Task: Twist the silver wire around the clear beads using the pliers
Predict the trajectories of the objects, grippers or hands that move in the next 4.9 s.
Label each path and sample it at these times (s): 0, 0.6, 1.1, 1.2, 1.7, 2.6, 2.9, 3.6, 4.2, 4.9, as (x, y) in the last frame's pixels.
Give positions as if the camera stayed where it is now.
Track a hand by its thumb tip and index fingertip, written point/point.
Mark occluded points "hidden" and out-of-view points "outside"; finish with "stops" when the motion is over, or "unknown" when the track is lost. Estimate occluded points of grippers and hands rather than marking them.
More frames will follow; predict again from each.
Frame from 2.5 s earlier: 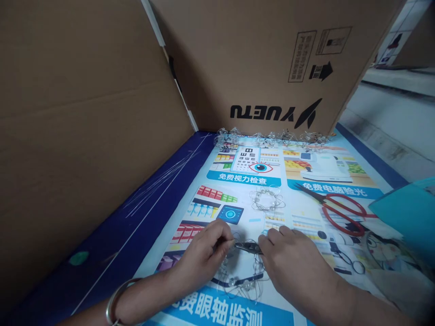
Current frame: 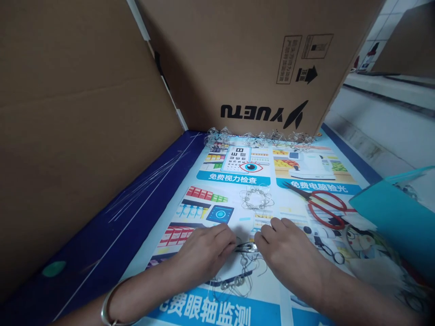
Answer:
silver wire ring with clear beads: (236, 267) (234, 268) (231, 268) (230, 268) (229, 268) (228, 266) (227, 265) (227, 266) (229, 263) (233, 262)
left hand: (232, 242)/(231, 248) (232, 251)/(226, 260) (232, 245)/(230, 253) (232, 244)/(228, 252) (229, 247)/(230, 252) (223, 240)/(226, 246) (222, 240)/(226, 246) (222, 243)/(223, 251) (219, 244)/(225, 248) (216, 253)/(226, 254)
right hand: (268, 245)/(264, 247) (266, 247)/(264, 247) (268, 249)/(265, 250) (268, 248)/(266, 249) (266, 250)/(264, 252) (260, 249)/(255, 247) (259, 248)/(255, 245) (259, 250)/(255, 247) stops

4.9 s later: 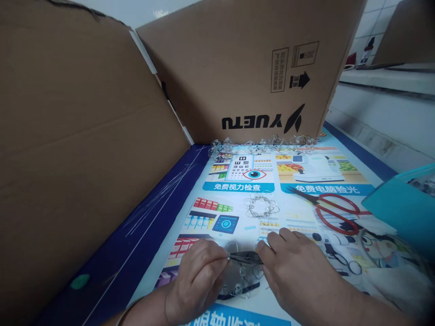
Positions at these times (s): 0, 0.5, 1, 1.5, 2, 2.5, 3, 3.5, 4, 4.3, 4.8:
yellow-handled needle-nose pliers: (251, 258) (252, 255) (257, 249) (255, 252) (261, 251) (262, 255) (262, 256) (262, 257) (258, 262) (258, 264) (253, 263)
silver wire ring with clear beads: (237, 273) (238, 274) (238, 271) (239, 273) (237, 271) (235, 274) (233, 276) (233, 276) (235, 283) (236, 284) (236, 286)
left hand: (220, 264)/(229, 265) (224, 255)/(229, 261) (227, 247)/(230, 253) (228, 251)/(232, 256) (212, 236)/(216, 241) (210, 256)/(221, 255) (212, 262)/(216, 268) (214, 253)/(219, 258) (216, 254)/(219, 261) (216, 258)/(220, 264) (215, 260)/(223, 264)
right hand: (266, 263)/(265, 261) (269, 259)/(265, 258) (271, 253)/(271, 254) (269, 255)/(269, 257) (278, 256)/(269, 250) (279, 257)/(265, 243) (280, 259)/(265, 243) (281, 260)/(264, 244) (278, 260)/(260, 248) (272, 262)/(261, 251) (273, 258)/(258, 248)

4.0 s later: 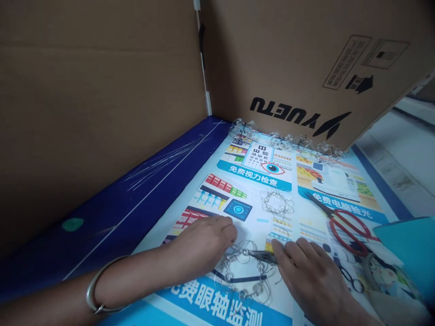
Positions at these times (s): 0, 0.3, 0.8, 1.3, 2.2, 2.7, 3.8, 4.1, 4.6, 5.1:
silver wire ring with clear beads: (245, 272) (245, 273) (246, 276) (247, 276) (245, 277) (245, 280) stops
left hand: (228, 238)/(228, 246) (227, 242)/(229, 249) (226, 244)/(232, 249) (226, 245)/(232, 249) (225, 245)/(234, 251) (232, 247)/(235, 255) (229, 245)/(234, 251) (227, 245)/(228, 251) stops
right hand: (288, 262)/(273, 245) (283, 262)/(273, 248) (292, 261)/(275, 245) (289, 265)/(271, 244) (283, 262)/(272, 253) (284, 266)/(275, 259) stops

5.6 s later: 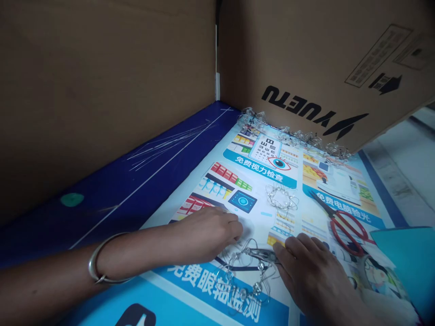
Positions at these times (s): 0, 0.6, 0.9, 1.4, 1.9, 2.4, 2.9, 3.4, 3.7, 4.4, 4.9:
left hand: (232, 238)/(232, 242) (232, 238)/(233, 243) (233, 239)/(235, 245) (234, 239)/(235, 244) (231, 240)/(236, 245) (229, 241)/(232, 245) (230, 242)/(232, 245) (229, 245)/(232, 246) (228, 243)/(231, 246) (229, 245)/(232, 249) (231, 244)/(234, 253)

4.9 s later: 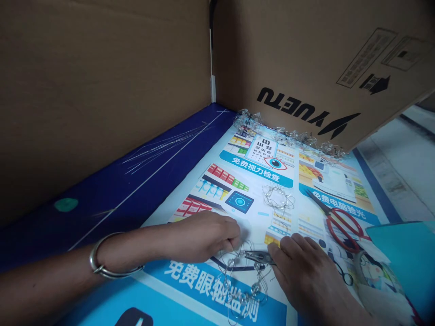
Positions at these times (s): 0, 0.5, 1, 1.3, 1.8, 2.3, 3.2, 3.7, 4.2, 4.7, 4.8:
left hand: (228, 244)/(231, 253) (234, 245)/(234, 252) (228, 244)/(231, 257) (228, 247)/(231, 260) (219, 246)/(229, 256) (219, 244)/(217, 253) (228, 246)/(228, 258) (229, 248)/(230, 259) (226, 249)/(226, 263) stops
right hand: (280, 259)/(271, 254) (278, 260)/(272, 257) (280, 259)/(272, 257) (278, 260)/(271, 259) (279, 261)/(272, 263) (279, 260)/(272, 260) (281, 260)/(272, 256) (281, 260)/(267, 252) (281, 263)/(268, 254) (284, 267)/(270, 258) (284, 268)/(270, 258)

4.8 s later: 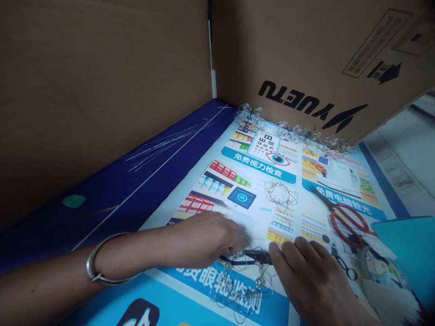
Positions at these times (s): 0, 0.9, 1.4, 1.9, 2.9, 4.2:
yellow-handled needle-nose pliers: (262, 256) (267, 250) (269, 250) (272, 246) (265, 244) (259, 244)
silver wire ring with clear beads: (243, 277) (246, 266) (247, 267) (249, 266) (248, 274) (246, 277)
left hand: (226, 245)/(231, 260) (233, 241)/(233, 247) (234, 241)/(236, 246) (234, 243)/(235, 247) (234, 246)/(237, 250) (234, 246)/(238, 251)
right hand: (287, 263)/(272, 253) (289, 255)/(277, 247) (289, 254)/(279, 250) (287, 250)/(280, 245) (278, 247)/(280, 251) (272, 244)/(275, 246)

